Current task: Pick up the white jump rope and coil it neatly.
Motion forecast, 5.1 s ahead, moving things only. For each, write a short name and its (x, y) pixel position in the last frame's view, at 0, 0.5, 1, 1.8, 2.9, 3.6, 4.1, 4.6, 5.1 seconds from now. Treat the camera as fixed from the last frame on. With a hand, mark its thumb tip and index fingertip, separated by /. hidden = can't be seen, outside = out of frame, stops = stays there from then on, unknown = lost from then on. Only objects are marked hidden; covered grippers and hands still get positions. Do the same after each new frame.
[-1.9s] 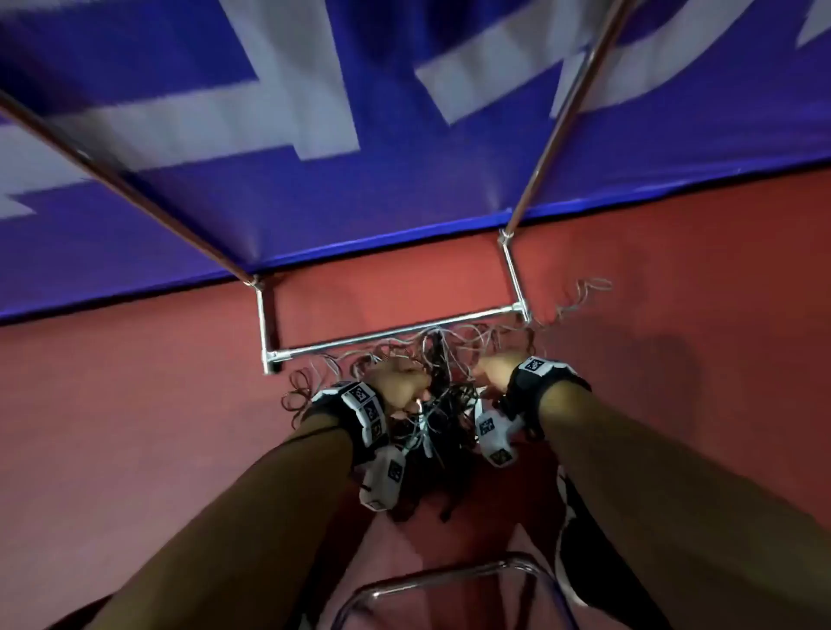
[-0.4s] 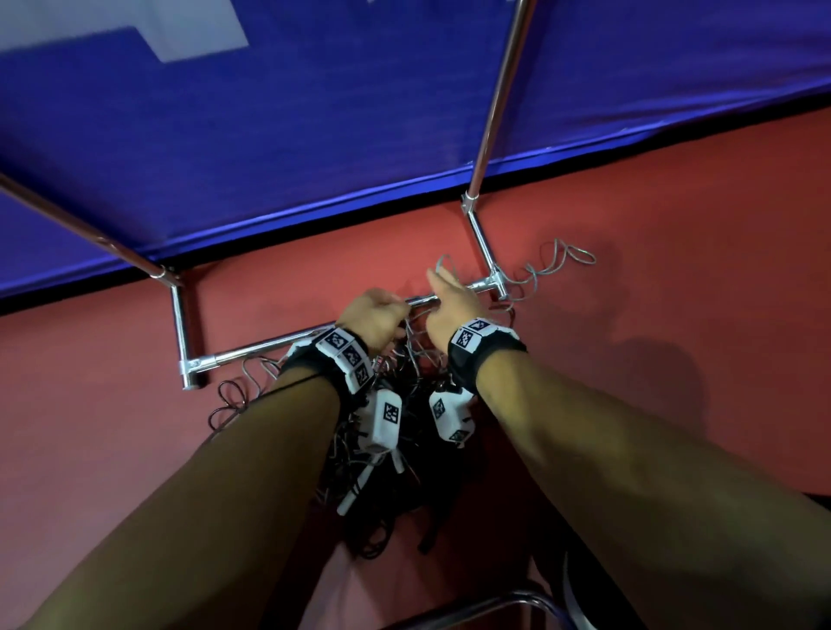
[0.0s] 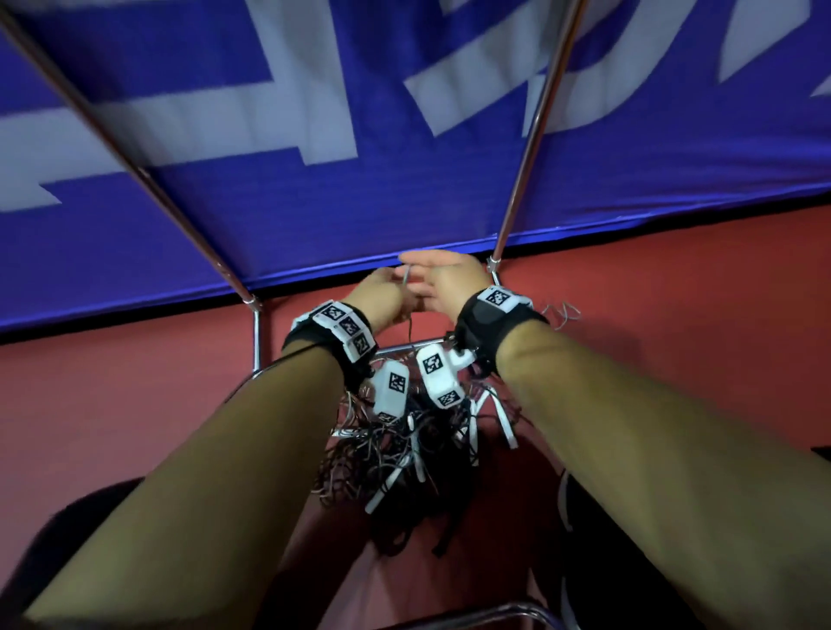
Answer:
white jump rope with grey cord: (408, 301) (417, 272) (370, 356) (393, 267) (396, 201) (412, 243) (396, 242) (411, 277) (413, 266)
left hand: (412, 311)/(415, 292) (408, 224)/(432, 230) (417, 255)/(442, 303) (374, 308)/(334, 227) (362, 274)/(317, 218) (371, 206)/(382, 216) (395, 312)/(431, 281) (369, 198)/(386, 206) (378, 237)/(420, 270)
right hand: (425, 284)/(401, 265) (425, 253)/(418, 257) (383, 330)/(406, 331) (412, 261)/(350, 203) (392, 217)/(385, 255) (404, 184)/(397, 235) (420, 148)/(416, 182) (430, 182)/(395, 265) (404, 204)/(394, 203)

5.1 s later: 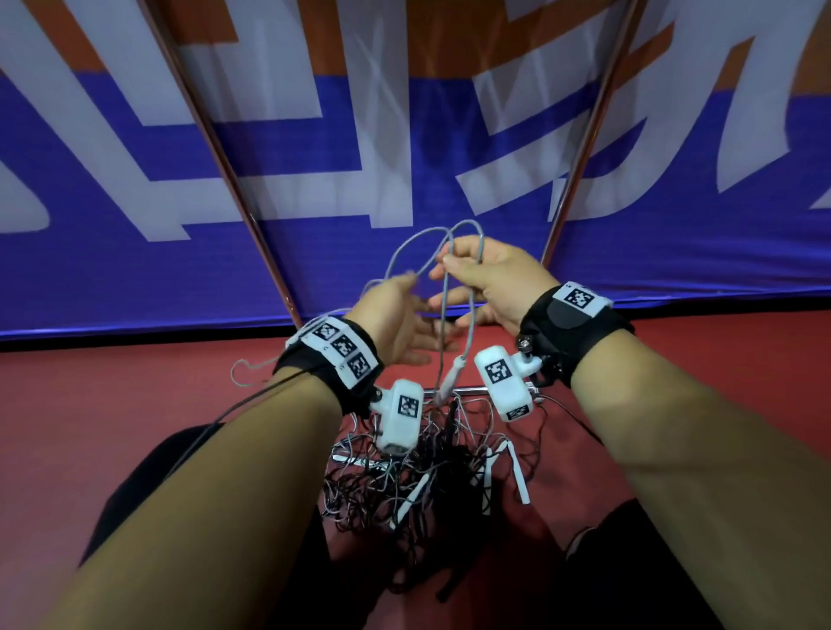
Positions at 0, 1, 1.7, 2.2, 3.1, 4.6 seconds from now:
white jump rope with grey cord: (448, 305) (437, 318) (422, 315) (424, 289) (438, 323) (420, 325)
left hand: (424, 282)/(453, 311) (417, 320)/(426, 304) (385, 242)/(398, 239) (380, 232)/(392, 230) (427, 298)/(430, 294) (433, 307)/(428, 313)
right hand: (447, 259)/(440, 258) (438, 267)/(432, 281) (442, 318)/(423, 311) (408, 311)/(413, 306) (448, 279)/(441, 294) (422, 355)/(420, 349)

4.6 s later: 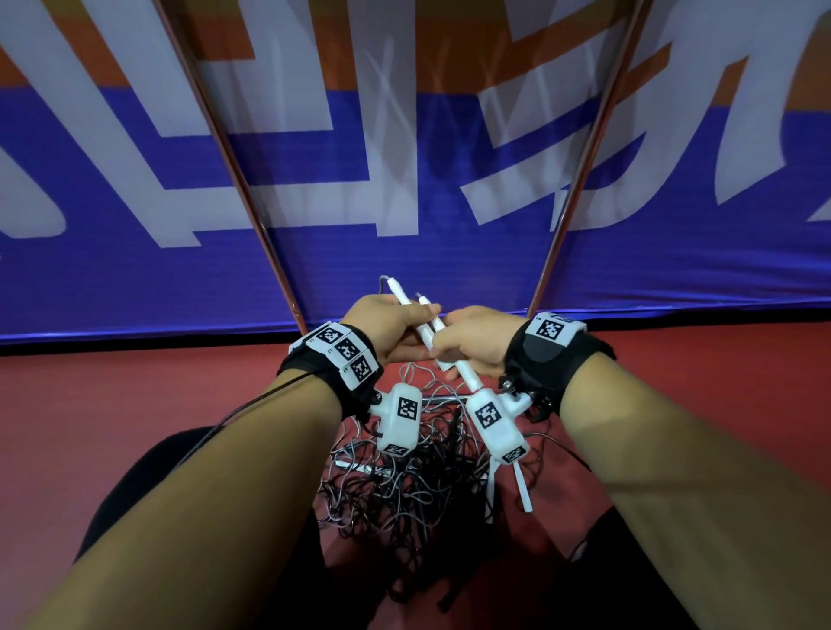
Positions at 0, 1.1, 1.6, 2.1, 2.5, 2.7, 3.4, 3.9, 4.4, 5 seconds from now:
white jump rope with grey cord: (426, 330) (381, 331) (446, 254) (465, 247) (455, 253) (462, 248) (453, 259) (424, 286) (432, 276) (466, 252)
left hand: (438, 312)/(433, 318) (350, 325)/(383, 302) (375, 307)/(380, 320) (426, 314)/(434, 301) (457, 326)/(448, 343) (444, 360)/(458, 354) (434, 311)/(432, 294) (393, 276)/(393, 267) (397, 251)/(409, 258) (433, 353)/(435, 366)
right hand: (428, 359)/(426, 353) (391, 362)/(397, 364) (443, 273)/(440, 284) (428, 254)/(446, 272) (425, 273)/(444, 287) (431, 265)/(450, 285) (430, 291)/(449, 284) (409, 326)/(422, 314) (408, 310)/(415, 296) (435, 278)/(439, 253)

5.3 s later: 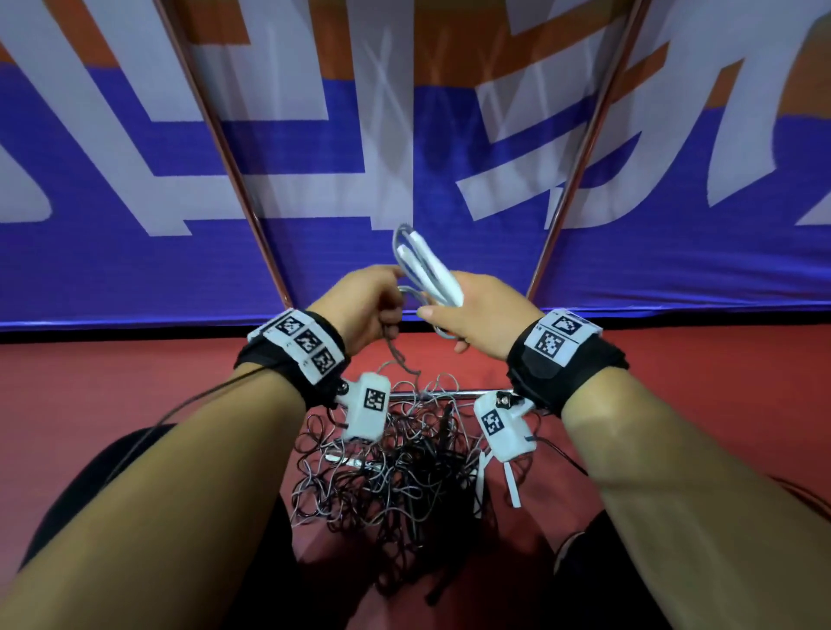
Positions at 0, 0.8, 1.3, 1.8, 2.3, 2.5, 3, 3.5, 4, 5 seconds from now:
white jump rope with grey cord: (432, 277) (424, 287) (429, 347) (450, 322) (454, 284) (442, 287) (418, 303) (428, 362) (454, 289) (426, 289)
left hand: (403, 295)/(422, 276) (415, 265)/(415, 264) (422, 317)/(443, 285) (426, 326)/(424, 330) (446, 341)/(433, 346) (437, 332)/(427, 354) (418, 336)/(402, 337) (423, 342)/(432, 331) (439, 347)/(420, 336) (429, 337)/(427, 338)
right hand: (423, 310)/(418, 283) (413, 326)/(416, 324) (442, 373)/(453, 363) (462, 346)/(462, 359) (454, 325)/(461, 324) (440, 332)/(444, 322) (439, 348)/(439, 345) (453, 385)/(462, 392) (460, 320)/(466, 335) (435, 304)/(442, 315)

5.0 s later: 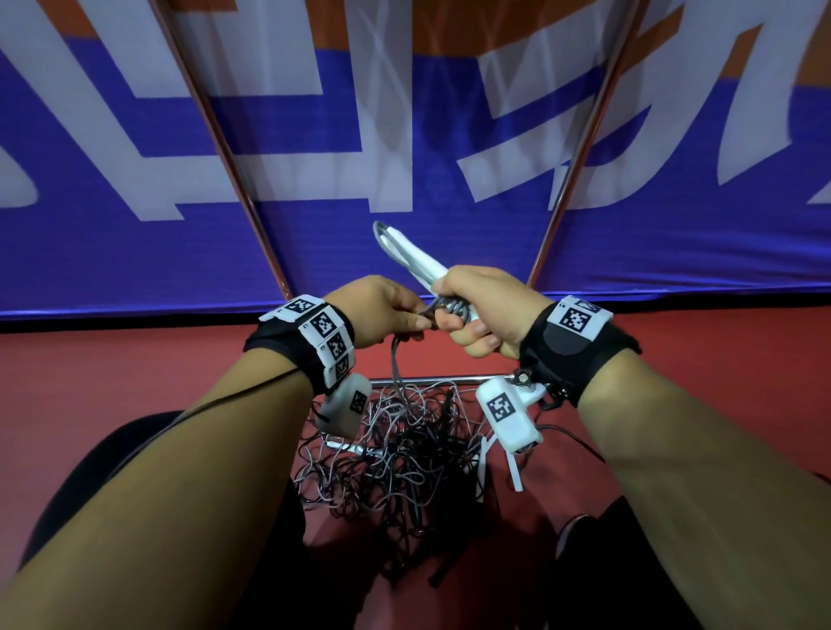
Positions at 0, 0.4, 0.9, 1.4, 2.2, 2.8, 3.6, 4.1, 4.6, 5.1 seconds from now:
white jump rope with grey cord: (427, 271) (417, 331) (457, 306) (443, 263) (442, 266) (420, 333) (460, 260) (473, 241) (484, 237) (476, 244)
left hand: (431, 322)/(429, 323) (413, 302)/(418, 302) (443, 306)/(449, 304) (432, 286)/(421, 305) (449, 318)/(427, 329) (417, 302)/(423, 299) (441, 306)/(433, 319) (431, 309)/(427, 298) (433, 261)/(407, 262) (422, 272)/(407, 264)
right hand: (437, 287)/(444, 298) (444, 354)/(434, 355) (458, 309)/(478, 339) (449, 281)/(449, 292) (449, 268)/(448, 287) (438, 344)/(422, 348) (465, 276)/(458, 290) (477, 259)/(472, 263) (485, 223)/(478, 251) (477, 239)/(471, 256)

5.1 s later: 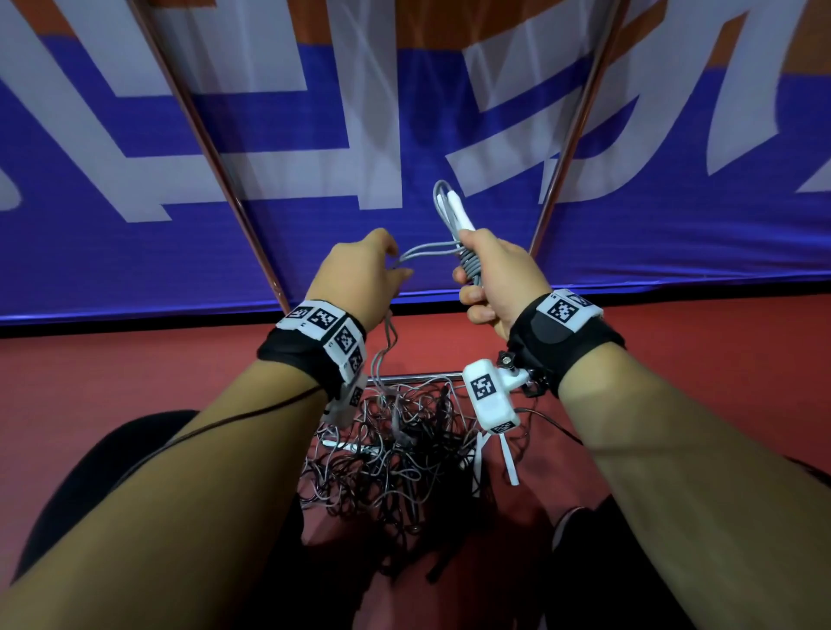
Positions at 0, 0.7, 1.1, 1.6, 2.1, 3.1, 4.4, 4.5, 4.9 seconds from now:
white jump rope with grey cord: (464, 239) (465, 241) (441, 255) (406, 311) (438, 319) (434, 287) (418, 314) (417, 337) (417, 357)
left hand: (411, 268)/(395, 261) (427, 283)/(424, 280) (424, 310)/(412, 319) (397, 285)/(409, 273) (420, 315)/(442, 305) (404, 302)/(411, 314) (381, 310)/(399, 310) (377, 321)/(399, 318) (406, 346)/(421, 338)
right hand: (464, 235)/(458, 252) (465, 234)/(460, 252) (444, 234)/(439, 260) (409, 308)/(410, 333) (427, 318)/(462, 336) (438, 303)/(450, 310) (419, 299)/(416, 334) (410, 325)/(407, 353) (421, 353)/(440, 367)

